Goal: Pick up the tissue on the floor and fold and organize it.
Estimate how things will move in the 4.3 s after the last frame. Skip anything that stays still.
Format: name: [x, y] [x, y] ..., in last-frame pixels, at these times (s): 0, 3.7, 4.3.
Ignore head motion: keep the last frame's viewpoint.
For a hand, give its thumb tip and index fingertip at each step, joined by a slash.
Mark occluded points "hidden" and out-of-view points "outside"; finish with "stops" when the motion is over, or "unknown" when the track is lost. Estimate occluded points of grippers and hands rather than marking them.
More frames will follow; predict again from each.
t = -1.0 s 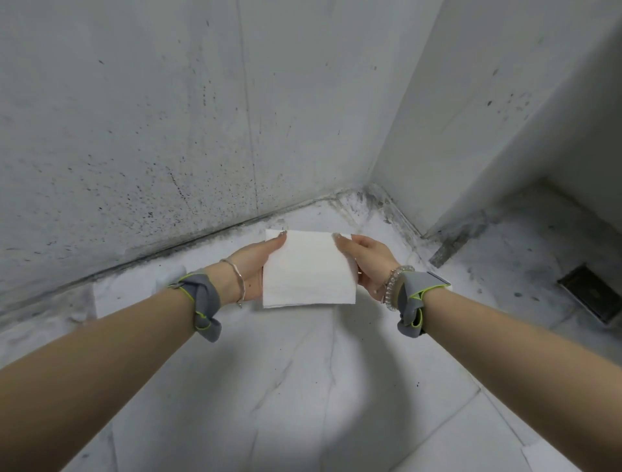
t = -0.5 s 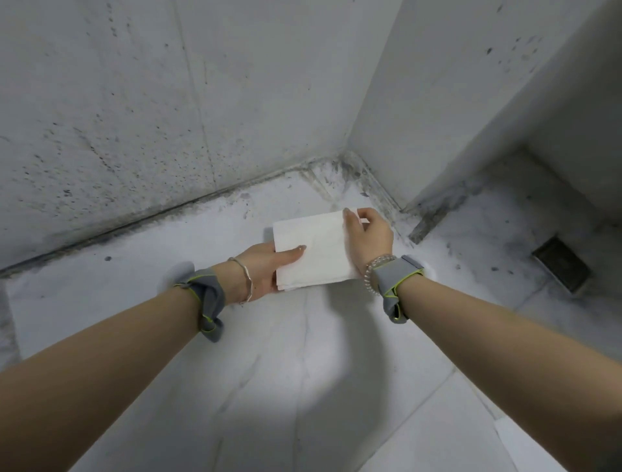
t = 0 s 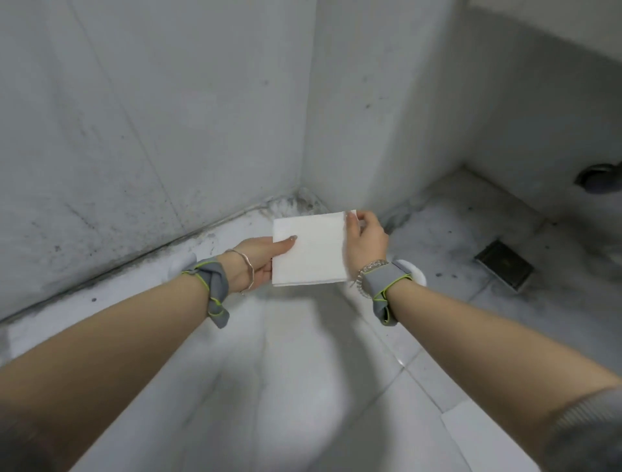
stack of white tissues: [311, 249] hidden outside
white tissue: [486, 443] outside outside
right hand: [353, 212]/[351, 217] outside outside

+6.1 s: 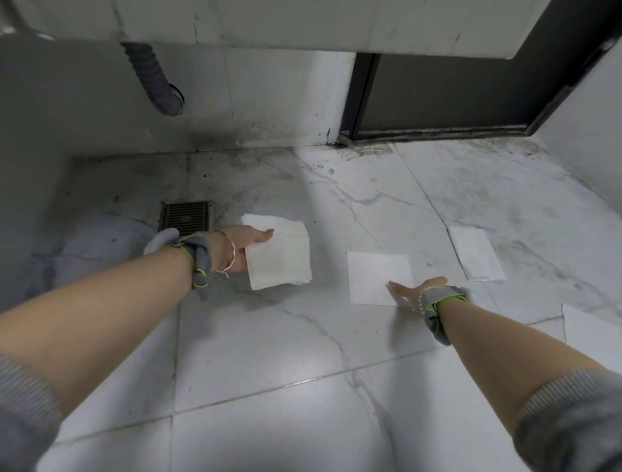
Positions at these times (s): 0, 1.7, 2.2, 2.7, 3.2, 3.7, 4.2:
stack of white tissues: [279, 253] [259, 257] [271, 252] [284, 245] [300, 240] [332, 245] [406, 213]
white tissue: [379, 278] [277, 193] [277, 222] [293, 235] [303, 238] hidden hidden
left hand: [274, 236]/[277, 241] [223, 237]/[232, 239] unknown
right hand: [399, 276]/[435, 287] [286, 178]/[281, 181] [309, 222]/[313, 222] [306, 228]/[315, 231] [309, 222]/[325, 228] [361, 233]/[358, 239] [468, 266]/[462, 266]

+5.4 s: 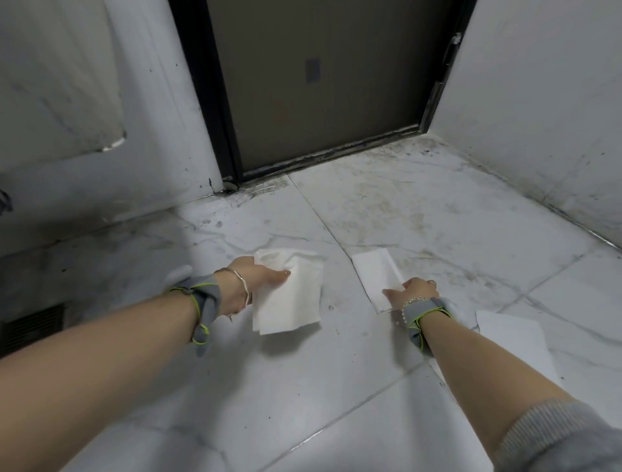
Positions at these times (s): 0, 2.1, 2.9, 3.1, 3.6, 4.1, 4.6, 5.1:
stack of white tissues: [289, 292] hidden [437, 330] [434, 328] [415, 294] [416, 281] [436, 295] [416, 309]
long white tissue: [378, 277] [467, 264] [456, 309] [450, 308] [441, 262] [426, 272] [438, 292] hidden
left hand: [290, 277]/[282, 269] [471, 336]/[448, 325] [433, 269]/[454, 298] [436, 247]/[455, 292] [406, 257]/[418, 277] [400, 242]/[430, 262] [408, 223]/[443, 281] [413, 289]/[417, 298]
right hand: [386, 289]/[401, 294] [503, 170]/[512, 170] [513, 266]/[515, 267] [513, 271]/[518, 271] [492, 255]/[492, 242] [489, 280]/[477, 270] [467, 284]/[460, 284] [490, 326]/[478, 336]

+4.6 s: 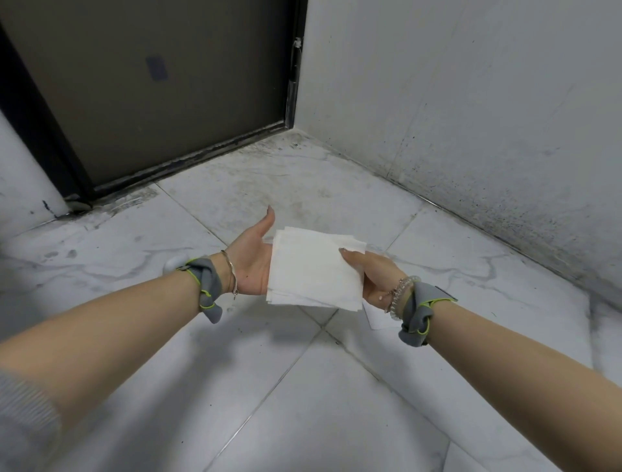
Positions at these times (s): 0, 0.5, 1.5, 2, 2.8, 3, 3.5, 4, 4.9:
stack of white tissues: [316, 270] [305, 286] [293, 288] [273, 277] [308, 276] [311, 273] [300, 278] [357, 313] [377, 333]
white tissue: [381, 316] [381, 316] [382, 290] [361, 249] [336, 281] [333, 281] hidden hidden hidden
left hand: [279, 212]/[317, 256] [299, 270]/[304, 276] [288, 271]/[292, 277] [270, 260]/[272, 266] [292, 246]/[308, 257] [281, 217]/[314, 252] [289, 257]/[295, 261] [355, 291]/[359, 296] [375, 309]/[379, 317]
right hand: [337, 254]/[334, 255] [363, 283]/[357, 293] [398, 301]/[410, 309] [345, 223]/[343, 222] [327, 260]/[331, 262] [329, 262]/[333, 263] [350, 268]/[352, 266] [525, 356]/[529, 352] outside/[508, 471]

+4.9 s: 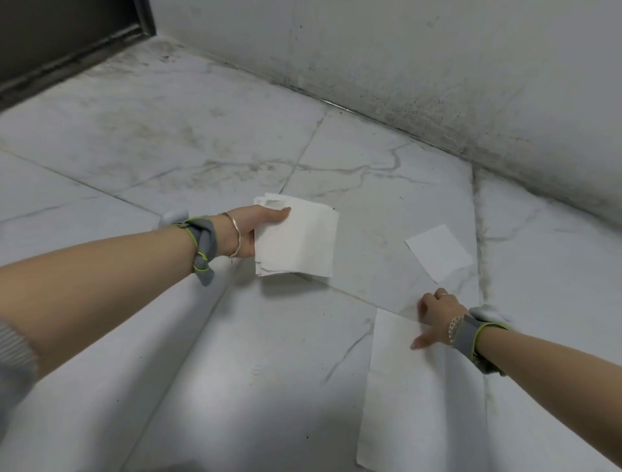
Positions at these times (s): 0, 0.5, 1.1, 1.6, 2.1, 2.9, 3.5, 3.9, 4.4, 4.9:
stack of white tissues: [296, 237] [276, 230] [213, 214] [209, 226] [237, 250] [281, 243] [263, 234] [238, 215] [260, 205] [257, 212]
long white tissue: [403, 391] [405, 306] [290, 189] [276, 174] [293, 199] [294, 200] [271, 190] [240, 195] [263, 199] [260, 206]
left hand: [290, 215]/[295, 221] [269, 209]/[273, 214] [198, 193]/[205, 197] [203, 198]/[208, 200] [310, 224]/[304, 218] [257, 185]/[283, 204] [246, 199]/[257, 212] [215, 187]/[234, 189] [227, 192]/[252, 196] [195, 142]/[255, 190]
right hand: [408, 345]/[422, 313] [394, 256]/[405, 253] [305, 159]/[311, 163] [260, 171]/[261, 173] [271, 139]/[277, 142] [296, 148]/[302, 151] [279, 130]/[280, 131] [255, 190]/[256, 186] [309, 177]/[307, 209] [281, 189]/[278, 190]

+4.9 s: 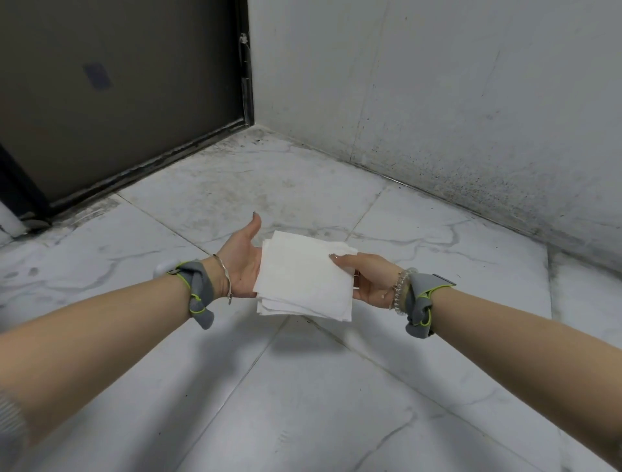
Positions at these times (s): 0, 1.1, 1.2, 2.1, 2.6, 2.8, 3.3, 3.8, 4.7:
stack of white tissues: [306, 276] [391, 300] [392, 303] [394, 313] [386, 312] [369, 303] [286, 277] [258, 281] [280, 280]
white tissue: [493, 350] [493, 350] [493, 350] [493, 350] [491, 342] [499, 338] [414, 283] [219, 209] [283, 258]
left hand: [265, 214]/[306, 258] [385, 283]/[392, 289] [386, 287]/[392, 292] [388, 297]/[393, 304] [381, 296]/[384, 301] [364, 288]/[368, 294] [282, 260]/[284, 267] [223, 281]/[213, 271] [260, 248]/[283, 250]
right hand: [330, 258]/[328, 258] [543, 339]/[543, 346] [546, 341]/[546, 354] [512, 348]/[555, 360] [520, 345]/[537, 365] [526, 327]/[537, 334] [422, 274]/[435, 272] [256, 200]/[258, 200] [303, 247]/[307, 256]

